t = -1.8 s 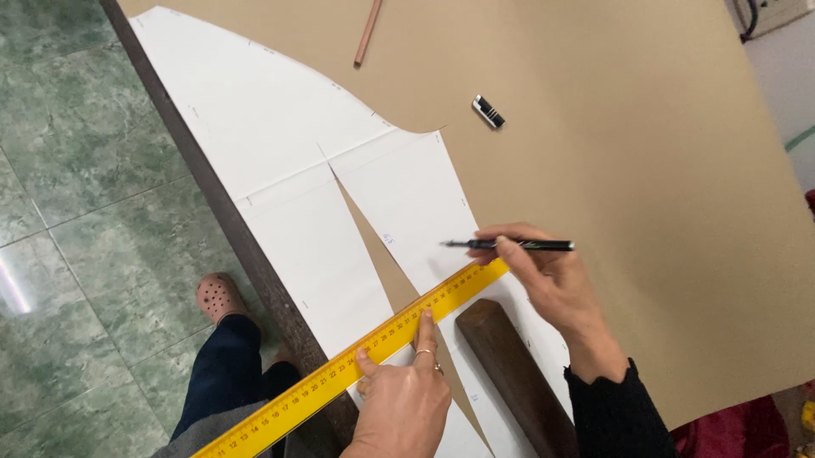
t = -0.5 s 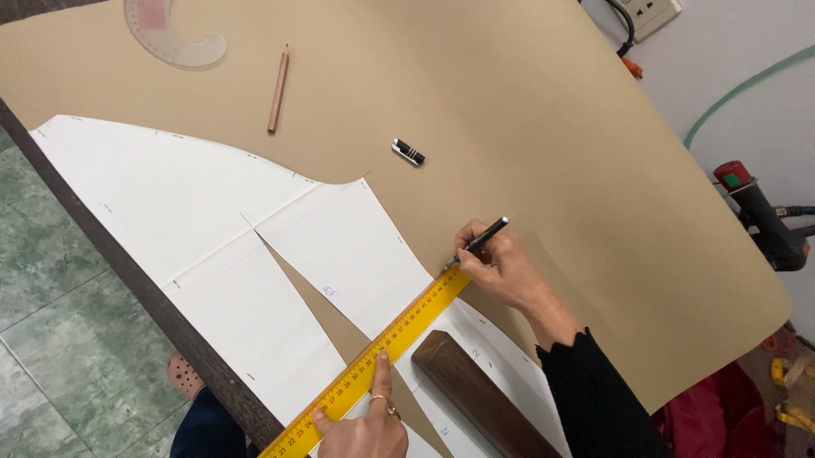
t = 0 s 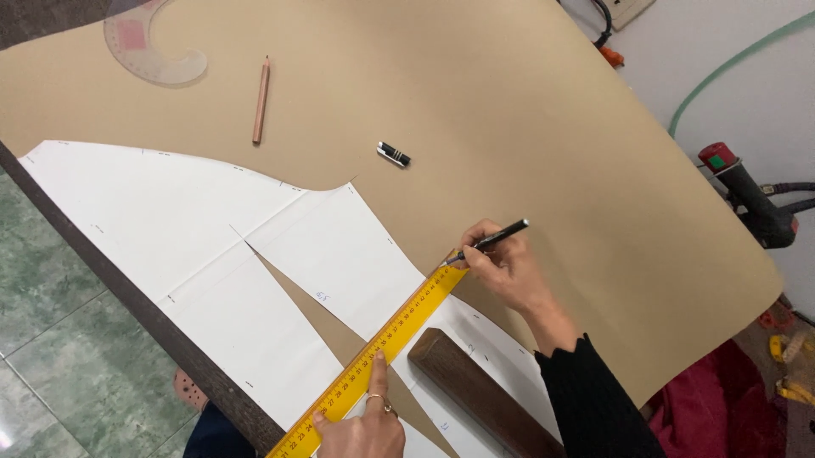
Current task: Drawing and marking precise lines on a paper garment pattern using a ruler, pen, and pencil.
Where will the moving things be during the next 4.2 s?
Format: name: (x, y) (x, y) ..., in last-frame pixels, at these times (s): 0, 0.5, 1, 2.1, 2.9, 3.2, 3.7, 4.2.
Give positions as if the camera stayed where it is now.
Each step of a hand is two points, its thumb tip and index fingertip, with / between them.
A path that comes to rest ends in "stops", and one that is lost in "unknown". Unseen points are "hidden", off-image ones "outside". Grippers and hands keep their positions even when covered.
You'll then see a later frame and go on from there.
yellow ruler: (350, 384) (352, 379) (344, 386) (348, 367) (361, 357) (365, 359) (366, 360) (350, 368)
black pen: (489, 240) (537, 316) (488, 356) (508, 293) (508, 291) (511, 293) (517, 291) (569, 332)
left hand: (377, 419)/(375, 396) (346, 439)/(377, 384) (346, 427)/(376, 378) (357, 340)/(344, 357) (388, 338)/(403, 351) (384, 334)/(411, 341) (352, 343)/(407, 318) (326, 422)/(367, 365)
right hand: (468, 248)/(466, 256) (518, 308)/(502, 298) (455, 372)/(463, 331) (485, 291)/(482, 290) (491, 286)/(487, 284) (488, 282)/(482, 279) (495, 288)/(488, 283) (546, 319)/(532, 308)

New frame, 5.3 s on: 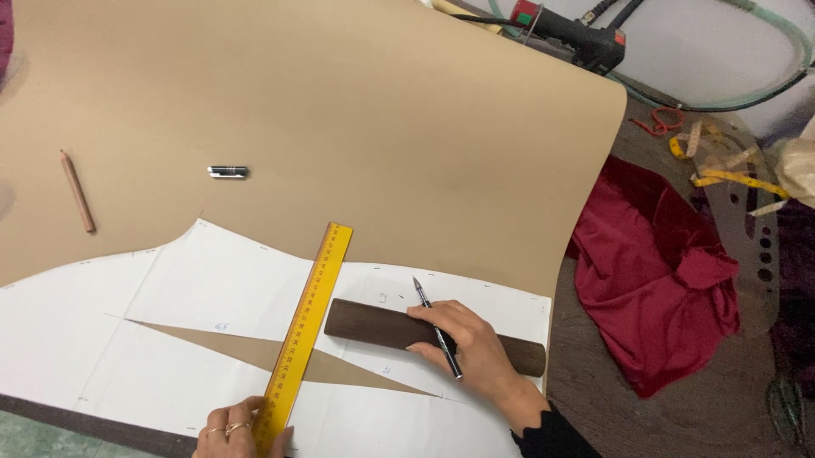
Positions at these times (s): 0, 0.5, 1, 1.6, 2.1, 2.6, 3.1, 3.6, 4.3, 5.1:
yellow ruler: (287, 375) (282, 380) (148, 359) (167, 308) (222, 310) (254, 307) (275, 330) stops
black pen: (437, 328) (441, 334) (445, 335) (446, 333) (469, 288) (312, 248) (218, 180) stops
brown wooden pencil: (78, 191) (78, 191) (78, 191) (78, 191) (78, 191) (78, 191) (91, 191) (173, 230) (293, 287) (326, 271)
white paper garment pattern: (242, 366) (242, 366) (242, 366) (242, 366) (242, 366) (242, 366) (242, 366) (242, 366) (237, 320) (243, 327)
left hand: (288, 437)/(259, 402) (287, 432)/(266, 427) (115, 383)/(122, 364) (219, 291)/(206, 289) (279, 298)/(284, 286) (164, 303)/(167, 275) (90, 221)/(83, 208) (198, 261)/(186, 241) (196, 250)/(203, 251) (195, 257)/(205, 253)
right hand: (409, 351)/(410, 314) (414, 355)/(417, 318) (416, 352)/(416, 317) (418, 335)/(415, 311) (445, 273)/(439, 254) (316, 247)/(311, 237) (184, 198)/(169, 168) (235, 207)/(230, 200) (282, 299)/(284, 273) (325, 279)/(313, 265)

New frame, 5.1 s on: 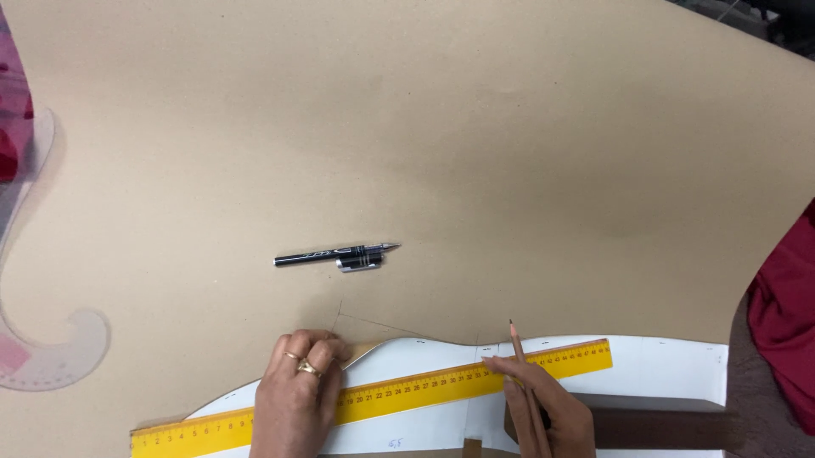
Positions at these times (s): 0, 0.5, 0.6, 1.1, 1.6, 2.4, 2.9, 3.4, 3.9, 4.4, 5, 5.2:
brown wooden pencil: (528, 388) (727, 388) (740, 401) (755, 420) (789, 408) (762, 354) (740, 341) (728, 339) (729, 335) (728, 334) (732, 333) (736, 329)
white paper garment pattern: (401, 426) (484, 423) (484, 423) (605, 382) (599, 381) (425, 421) stops
left hand: (336, 358)/(347, 353) (464, 369)/(481, 345) (515, 366)/(540, 345) (595, 361)/(607, 337) (596, 362)/(612, 337) (662, 399)/(634, 363) (659, 400)/(623, 367) (658, 399)/(628, 359) (666, 397)/(636, 359) stops
right hand: (512, 385)/(490, 364) (701, 373)/(680, 352) (711, 385)/(694, 363) (690, 411)/(704, 391) (736, 400)/(729, 379) (721, 346)/(696, 334) (696, 335)/(681, 331) (681, 335)/(673, 335) (681, 332)/(671, 334) (681, 331)/(674, 335) (684, 330)/(675, 334) (686, 326)/(678, 327)

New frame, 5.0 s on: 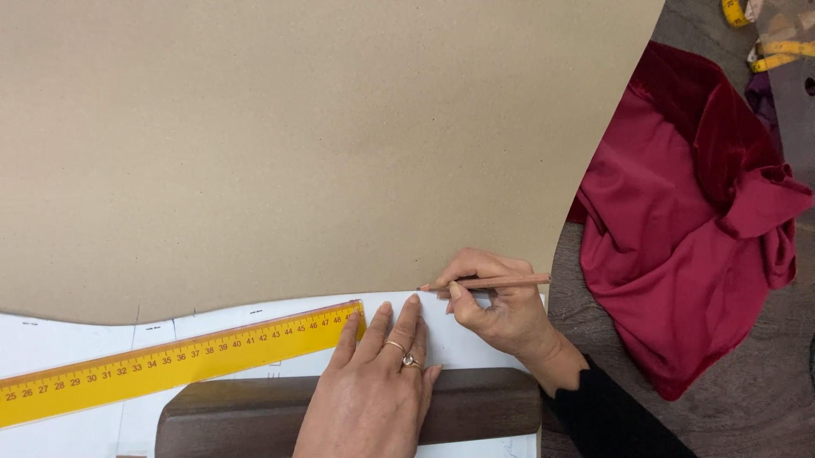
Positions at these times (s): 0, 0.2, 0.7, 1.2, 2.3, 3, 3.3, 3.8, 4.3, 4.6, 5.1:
brown wooden pencil: (485, 282) (493, 276) (716, 385) outside outside outside outside outside outside outside outside
left hand: (440, 371)/(419, 323) (440, 369)/(418, 325) (398, 427)/(427, 383) outside outside outside outside outside stops
right hand: (447, 283)/(437, 289) (453, 277)/(443, 280) (648, 344)/(648, 332) outside outside outside outside outside outside outside outside

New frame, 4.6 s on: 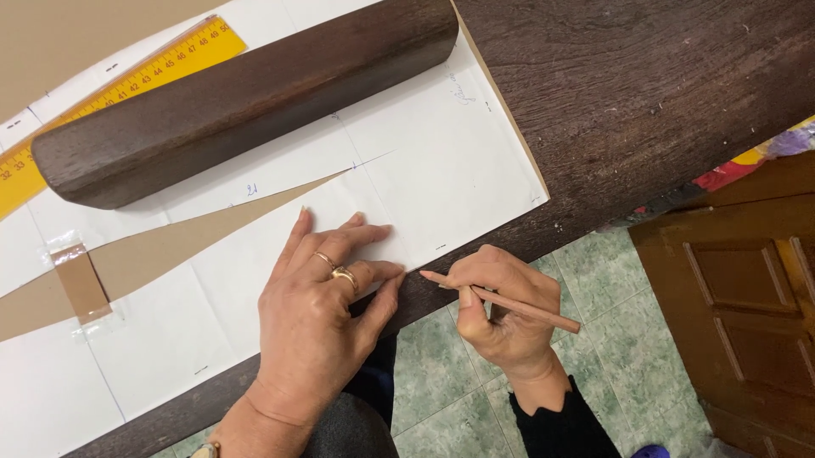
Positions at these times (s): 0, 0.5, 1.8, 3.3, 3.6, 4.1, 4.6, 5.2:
brown wooden pencil: (499, 299) (499, 297) (474, 294) (409, 291) (425, 290) (436, 277) (440, 277) (157, 419)
white paper garment pattern: (102, 280) (102, 280) (102, 280) (102, 280) (102, 280) (84, 309) (68, 315) (19, 328)
left hand: (402, 275)/(396, 273) (400, 272)/(393, 272) (397, 286)/(395, 278) outside/(62, 387) outside/(52, 411) (83, 457)/(57, 424) (67, 451)/(57, 427) (55, 452)/(41, 427)
right hand: (462, 283)/(453, 282) (462, 279)/(449, 280) (448, 280)/(424, 258) (390, 287)/(375, 288) (406, 283)/(381, 281) (413, 276)/(379, 266) (407, 296)/(386, 269) (139, 422)/(75, 418)

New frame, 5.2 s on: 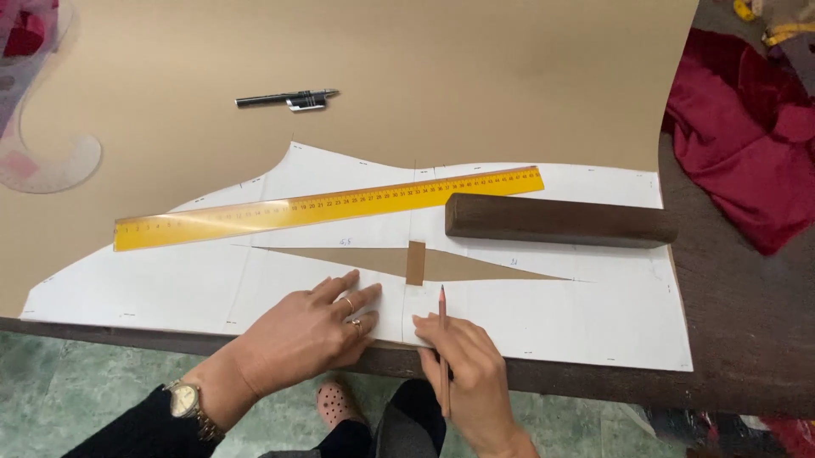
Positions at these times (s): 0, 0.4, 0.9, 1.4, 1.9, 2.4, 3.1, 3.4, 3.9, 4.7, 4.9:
brown wooden pencil: (443, 351) (440, 344) (457, 390) (446, 382) (445, 377) (448, 375) (448, 373) (450, 374) (449, 379) (498, 333) (476, 336)
left hand: (369, 336)/(363, 318) (375, 339)/(370, 337) (380, 334)/(368, 348) (381, 331)/(375, 343) (380, 331)/(375, 340) (380, 330)/(374, 341) (384, 326)/(375, 329) (385, 326)/(375, 329) (381, 335)/(368, 339) (385, 331)/(378, 333) (382, 334)/(388, 326)
right hand: (419, 347)/(416, 325) (409, 349)/(410, 321) (436, 372)/(422, 366) (426, 363)/(414, 359) (424, 362)/(414, 357) (426, 361)/(414, 358) (428, 360)/(414, 356) (428, 358)/(414, 354) (423, 365)/(411, 367) (478, 333)/(459, 306) (460, 339)/(443, 321)

